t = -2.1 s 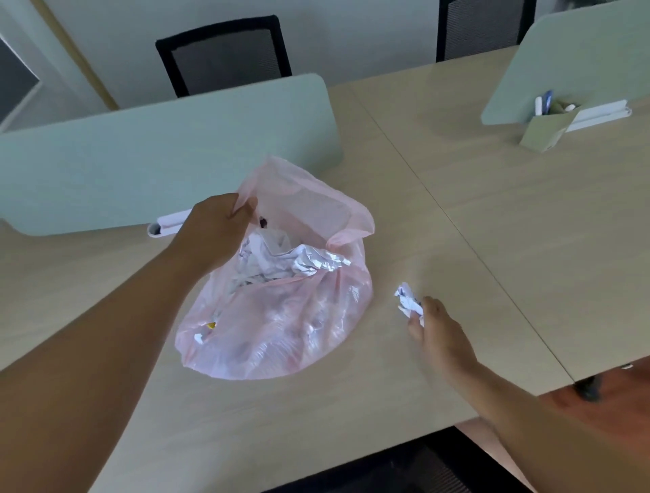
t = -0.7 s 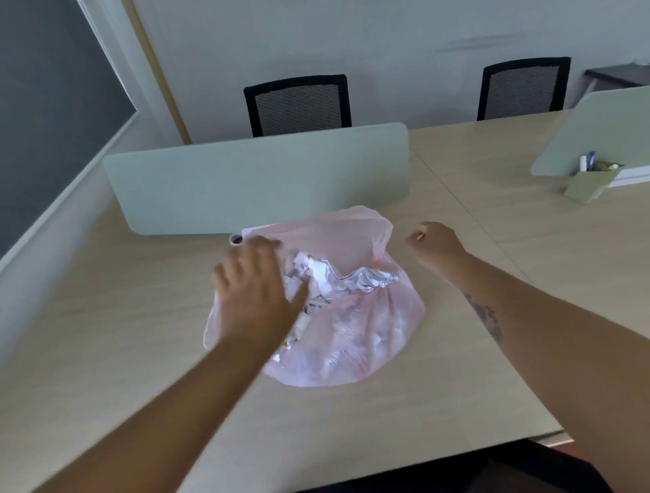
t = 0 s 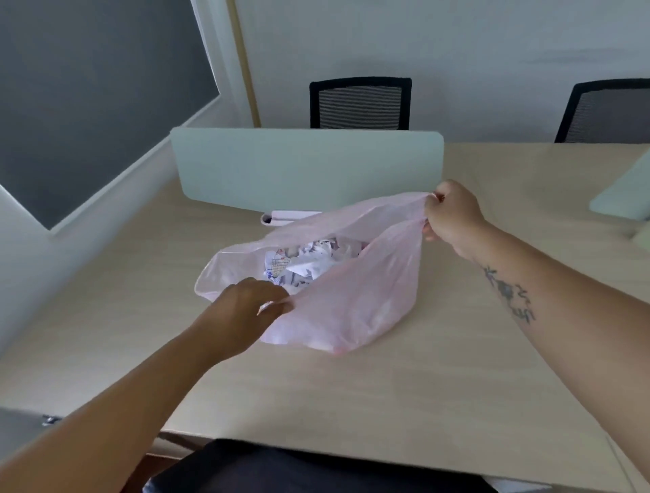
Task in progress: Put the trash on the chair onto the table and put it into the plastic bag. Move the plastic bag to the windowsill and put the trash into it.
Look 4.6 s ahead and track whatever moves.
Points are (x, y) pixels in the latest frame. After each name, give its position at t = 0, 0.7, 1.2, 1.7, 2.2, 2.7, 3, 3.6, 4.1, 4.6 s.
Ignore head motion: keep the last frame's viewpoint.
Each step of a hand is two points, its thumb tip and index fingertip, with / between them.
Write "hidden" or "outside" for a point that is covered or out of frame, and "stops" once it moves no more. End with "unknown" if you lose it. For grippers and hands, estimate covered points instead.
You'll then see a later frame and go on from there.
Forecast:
pink plastic bag: (330, 276) (339, 287) (301, 254) (63, 301) hidden hidden hidden hidden hidden hidden
left hand: (289, 301)/(288, 306) (263, 272)/(249, 256) (173, 197)/(191, 217) unknown
right hand: (438, 198)/(433, 206) (387, 280)/(398, 270) (428, 180)/(413, 192) (235, 101)/(214, 117) unknown

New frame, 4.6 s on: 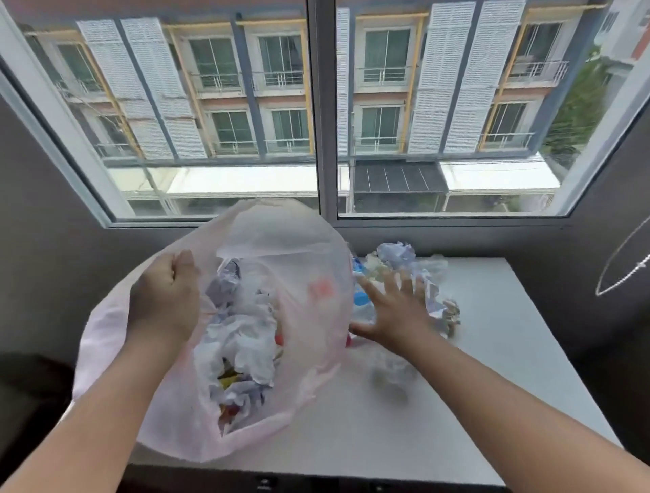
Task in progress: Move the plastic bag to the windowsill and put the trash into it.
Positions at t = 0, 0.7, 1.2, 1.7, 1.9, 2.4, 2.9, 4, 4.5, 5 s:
pink plastic bag: (229, 330) (254, 338) (257, 320) (250, 318) (224, 323) (225, 336) (240, 331) (201, 318) (218, 330) (232, 328)
blue-label plastic bottle: (361, 288) (356, 273) (380, 219) (203, 296) (173, 308) (200, 287) stops
red-label plastic bottle: (324, 293) (324, 293) (324, 293) (324, 293) (324, 293) (324, 293) (293, 260) (187, 321) (219, 340) (219, 340)
bunch of white crumpled paper: (429, 305) (429, 305) (429, 305) (429, 305) (429, 305) (429, 305) (429, 305) (429, 305) (429, 305) (392, 313)
left hand: (183, 250)/(197, 274) (184, 267)/(194, 292) (159, 232)/(169, 263) (120, 222)/(142, 253) (68, 216)/(92, 246) (161, 219)/(180, 246) (161, 232)/(179, 260) (44, 225)/(74, 261) (110, 235)/(137, 264) (169, 238)/(188, 257)
right hand: (345, 322)/(359, 272) (345, 296)/(354, 261) (388, 248)/(401, 217) (220, 311)/(204, 270) (198, 296)/(184, 281) (265, 293)/(269, 292) (295, 311)/(302, 295) (234, 332)/(210, 302) (339, 330)/(346, 274) (389, 329)/(397, 318)

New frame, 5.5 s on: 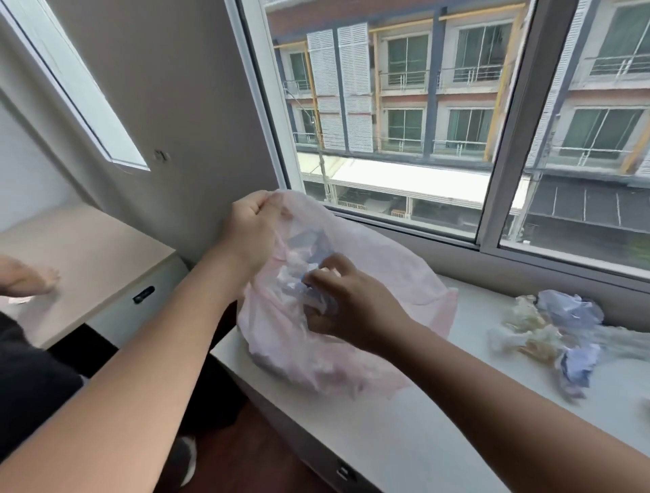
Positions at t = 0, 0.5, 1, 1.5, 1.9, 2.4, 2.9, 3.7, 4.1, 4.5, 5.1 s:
pink plastic bag: (335, 300) (296, 302) (329, 313) (362, 319) (373, 320) (351, 315) (324, 312) (369, 318) (363, 319) (324, 302) (277, 304)
bunch of white crumpled paper: (310, 285) (322, 254) (354, 287) stops
bunch of bluish and yellow crumpled paper: (557, 330) (557, 330) (557, 330) (557, 330) (557, 330) (557, 330) (557, 330) (536, 307) (524, 316) (308, 289) (287, 266)
left hand: (275, 190)/(291, 208) (284, 185)/(288, 212) (345, 198)/(349, 222) (370, 211)/(368, 227) (353, 214)/(367, 237) (326, 202)/(338, 227) (290, 202)/(303, 228) (332, 225)/(350, 243) (330, 217)/(346, 237) (280, 183)/(292, 212) (231, 184)/(246, 214)
right hand: (305, 316)/(303, 289) (284, 289)/(294, 263) (474, 316)/(498, 299) (539, 370)/(560, 326) (580, 371)/(598, 384) (386, 308)/(405, 330) (319, 314)/(322, 273) (491, 313)/(504, 309) (511, 326)/(519, 326) (300, 323)/(306, 296) (278, 288)/(282, 256)

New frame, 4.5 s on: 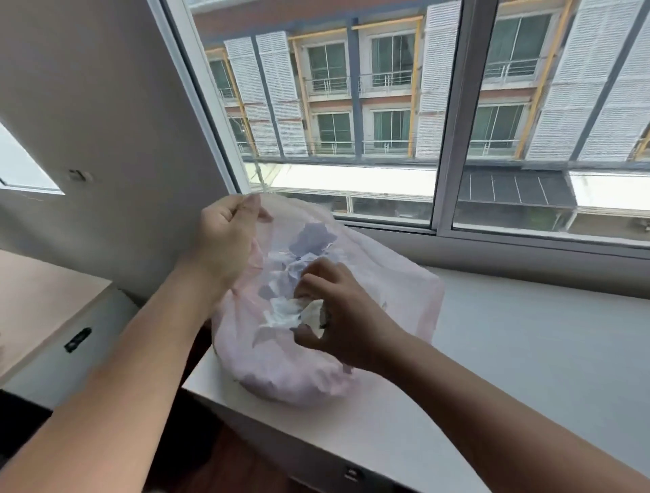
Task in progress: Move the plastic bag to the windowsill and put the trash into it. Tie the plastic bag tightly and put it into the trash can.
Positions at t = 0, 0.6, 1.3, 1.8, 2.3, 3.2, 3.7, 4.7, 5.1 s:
pink plastic bag: (315, 305) (266, 316) (303, 316) (519, 246) (527, 330) (469, 316) (456, 311) (488, 319) (476, 343)
bunch of bluish and yellow crumpled paper: (297, 295) (266, 275) (266, 275) (266, 275) (266, 275) (266, 275) hidden hidden hidden
left hand: (251, 188)/(268, 217) (196, 193)/(216, 224) (167, 295)/(187, 300) (316, 141)/(336, 140) (349, 199)/(365, 213) (374, 234)/(391, 232) (359, 185)/(366, 196) (378, 208)/(406, 218) (387, 252)/(393, 242)
right hand: (293, 332)/(296, 302) (264, 299)/(261, 265) (430, 200)/(421, 211) outside outside outside outside (616, 193)/(579, 209) (646, 282)/(585, 274)

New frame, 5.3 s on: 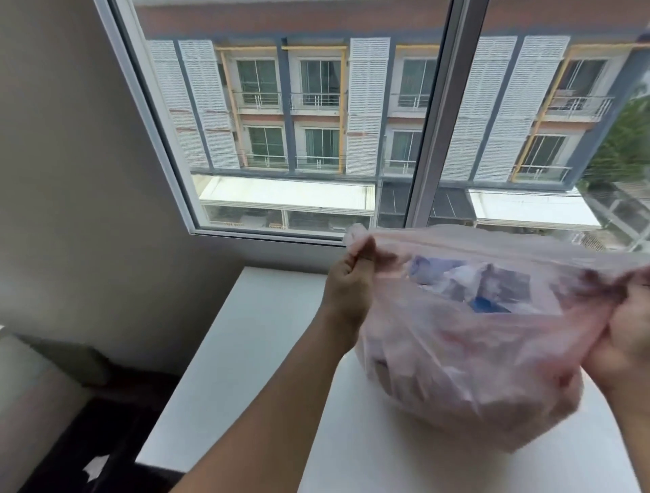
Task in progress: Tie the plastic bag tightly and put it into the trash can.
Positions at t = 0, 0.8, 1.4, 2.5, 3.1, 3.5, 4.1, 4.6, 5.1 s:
pink plastic bag: (472, 341) (470, 319) (489, 313) (471, 321) (475, 326) (474, 324) (474, 326) (477, 325) (475, 312)
left hand: (372, 243)/(390, 256) (378, 202)/(392, 216) (442, 195)/(455, 222) (450, 209)/(457, 222) (440, 212)/(442, 226) (457, 203)/(455, 219) (468, 225)/(456, 227) (451, 219)/(449, 225) (419, 222)/(421, 227)
right hand: (634, 282)/(584, 281) (568, 195)/(557, 213) (505, 199)/(498, 207) (475, 222)/(476, 227) (477, 239)/(472, 246) (474, 248)/(462, 245) (472, 268)/(469, 245) (483, 231)/(482, 236) (525, 220)/(521, 229)

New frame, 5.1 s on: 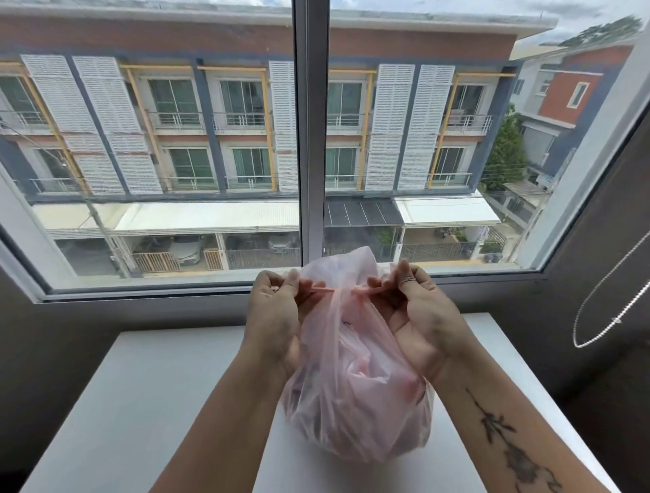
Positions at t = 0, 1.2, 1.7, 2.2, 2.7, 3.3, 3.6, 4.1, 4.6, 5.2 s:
pink plastic bag: (357, 371) (366, 369) (376, 382) (380, 387) (371, 387) (362, 382) (374, 391) outside outside outside
left hand: (295, 272)/(294, 279) (292, 277)/(298, 289) (321, 284)/(323, 292) (363, 264)/(358, 272) (371, 264)/(365, 268) (335, 305)/(324, 289) (343, 331)/(329, 297) (619, 433)/(566, 378) outside outside
right hand: (396, 261)/(391, 274) (415, 262)/(412, 279) (414, 343)/(409, 338) (406, 276)/(399, 291) (376, 296)/(379, 308) (414, 289)/(398, 303) (437, 300)/(417, 310) outside outside outside

